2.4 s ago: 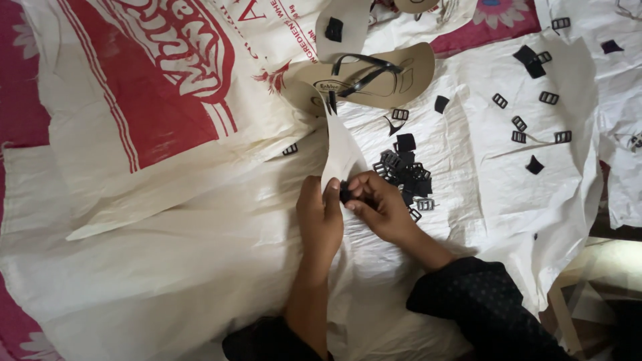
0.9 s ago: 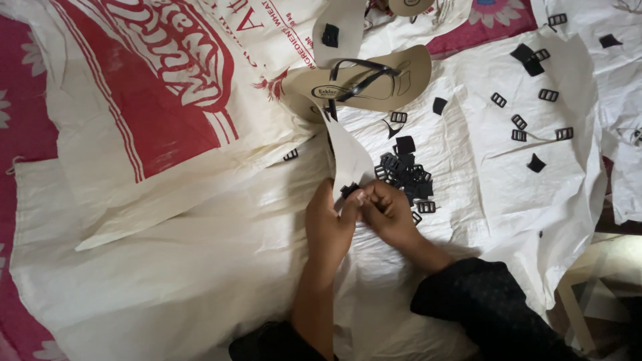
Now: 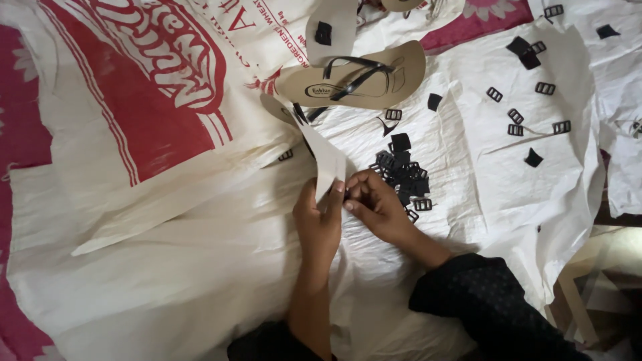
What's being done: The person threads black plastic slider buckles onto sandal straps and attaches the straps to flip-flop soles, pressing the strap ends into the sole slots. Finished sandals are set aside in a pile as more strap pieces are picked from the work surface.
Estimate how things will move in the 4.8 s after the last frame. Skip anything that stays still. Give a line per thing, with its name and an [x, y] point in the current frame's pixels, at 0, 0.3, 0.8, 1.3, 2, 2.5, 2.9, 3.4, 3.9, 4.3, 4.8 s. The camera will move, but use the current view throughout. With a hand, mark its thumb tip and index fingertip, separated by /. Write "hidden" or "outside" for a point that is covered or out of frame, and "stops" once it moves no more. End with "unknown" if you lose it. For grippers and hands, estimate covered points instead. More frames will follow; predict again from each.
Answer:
tan flip-flop sole with black straps: [325, 155] [332, 153] [356, 135] [342, 143] [348, 145] [345, 145] [342, 150] [350, 150] stops
left hand: [338, 183]/[334, 182] [341, 186]/[336, 187] [346, 189]/[343, 193] [354, 191]/[342, 186] [349, 189]/[341, 193] [348, 189]/[339, 186] [342, 190]/[337, 196] [349, 196]/[343, 191] [342, 190]/[338, 184] stops
right hand: [347, 204]/[347, 189] [344, 202]/[352, 186] [347, 193]/[358, 188] [344, 199]/[353, 163] [346, 201]/[346, 177] [348, 196]/[351, 175] [348, 202]/[350, 164] [356, 191]/[354, 172] [352, 193]/[353, 165] stops

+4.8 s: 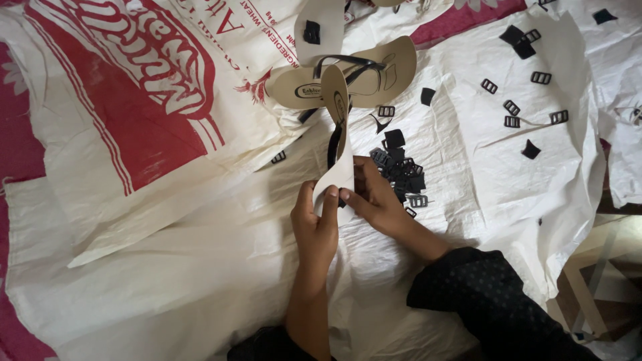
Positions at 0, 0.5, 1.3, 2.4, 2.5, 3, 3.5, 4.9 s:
tan flip-flop sole with black straps: [339, 146] [339, 147] [341, 148] [378, 2] stops
tan flip-flop sole with black straps: [350, 77] [350, 77] [350, 77] [343, 81] [342, 83] [345, 81] [293, 166] [333, 174]
left hand: [333, 188]/[331, 183] [333, 189]/[331, 183] [331, 191]/[327, 176] [338, 189]/[335, 187] [338, 190]/[334, 188] [340, 192]/[335, 190] [249, 211]/[274, 171] [357, 222]/[359, 217]
right hand: [343, 194]/[343, 164] [343, 195]/[341, 165] [357, 192]/[356, 167] [392, 120]/[375, 93] [393, 116]/[379, 93] [401, 96]/[399, 73] [329, 210]/[326, 212] [335, 166]/[334, 167]

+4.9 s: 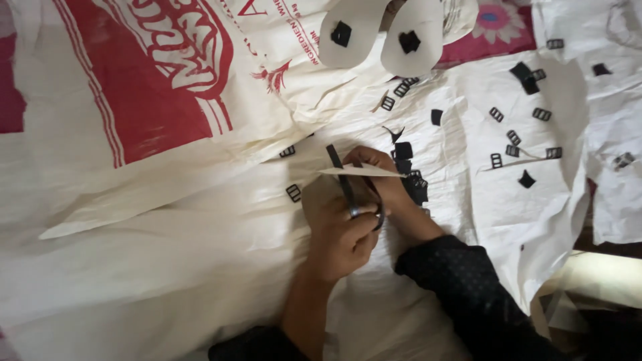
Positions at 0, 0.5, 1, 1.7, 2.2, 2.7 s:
tan flip-flop sole with black straps: [356, 173] [339, 158] [351, 157] [350, 134] [333, 129] [323, 131]
left hand: [376, 225]/[380, 219] [382, 208]/[383, 200] [368, 190]/[348, 159] [385, 194]/[336, 152] [341, 178]/[342, 166] [341, 179]/[340, 166]
right hand: [350, 167]/[348, 167] [363, 149]/[353, 152] [359, 147]/[355, 148] [382, 132]/[372, 122] [361, 153]/[357, 125] [351, 155]/[350, 126]

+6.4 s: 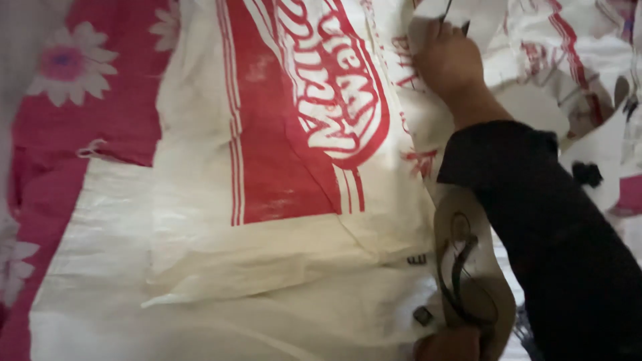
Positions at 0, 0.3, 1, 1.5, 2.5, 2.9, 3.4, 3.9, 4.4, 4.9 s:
tan flip-flop sole with black straps: hidden [471, 295] [462, 297] [450, 285] [473, 311] [495, 321] [498, 327] outside outside outside
tan flip-flop sole with black straps: [446, 18] [474, 29] outside outside outside stops
right hand: [426, 57]/[437, 30] [495, 73]/[498, 64] outside outside/[554, 358] [501, 352]/[510, 341] outside/[513, 333] outside/[547, 328] outside/[522, 343] outside/[524, 326] outside/[607, 342]

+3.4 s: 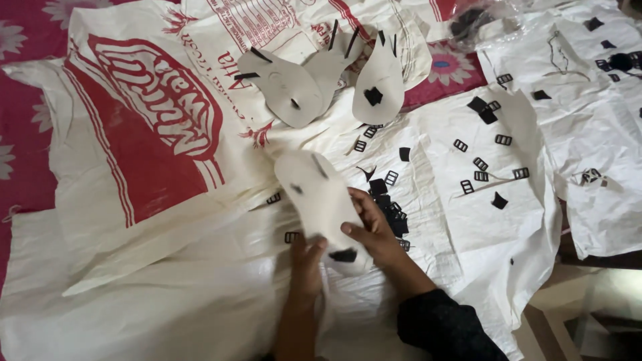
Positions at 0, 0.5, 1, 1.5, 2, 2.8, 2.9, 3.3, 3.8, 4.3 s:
tan flip-flop sole with black straps: [323, 209] [327, 234] [331, 236] [337, 240] [331, 245] [333, 263] [334, 264] [348, 290] [427, 33] hidden
left hand: [322, 243]/[319, 228] [321, 225]/[319, 213] [314, 223]/[319, 228] [322, 224]/[330, 224] [323, 221]/[324, 222] [324, 226]/[327, 216] [327, 228]/[331, 221] [316, 225]/[330, 218] [308, 218]/[326, 215] [319, 218]/[332, 215]
right hand: [342, 229]/[342, 193] [337, 229]/[335, 210] [332, 229]/[336, 200] [326, 229]/[369, 182] [330, 223]/[327, 212] [348, 222]/[349, 202] [349, 225]/[345, 204] [384, 233]/[383, 231] [444, 175]/[438, 151] [390, 182]/[385, 178]

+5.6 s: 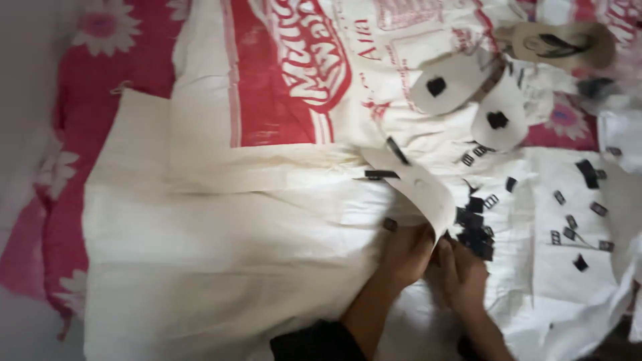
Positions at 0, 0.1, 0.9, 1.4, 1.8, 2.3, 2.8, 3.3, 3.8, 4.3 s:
tan flip-flop sole with black straps: [419, 191] [440, 197] [457, 194] [416, 195] [421, 203] [413, 194] [430, 190] [418, 196] stops
black plastic slider buckle: hidden hidden hidden hidden hidden hidden hidden hidden [486, 226] [483, 211]
left hand: [434, 234]/[432, 245] [441, 233]/[441, 244] [440, 229]/[428, 240] [429, 226]/[444, 234] [419, 217]/[439, 230] [418, 228]/[415, 236] [429, 223]/[408, 201] [410, 222]/[401, 209] stops
right hand: [448, 241]/[444, 245] [451, 247]/[446, 256] [468, 235]/[456, 239] [427, 246]/[424, 243] [424, 260]/[427, 259] [499, 228]/[503, 211] [498, 223]/[508, 213] [489, 243]/[507, 219] [497, 229]/[498, 224] [516, 227]/[520, 216]

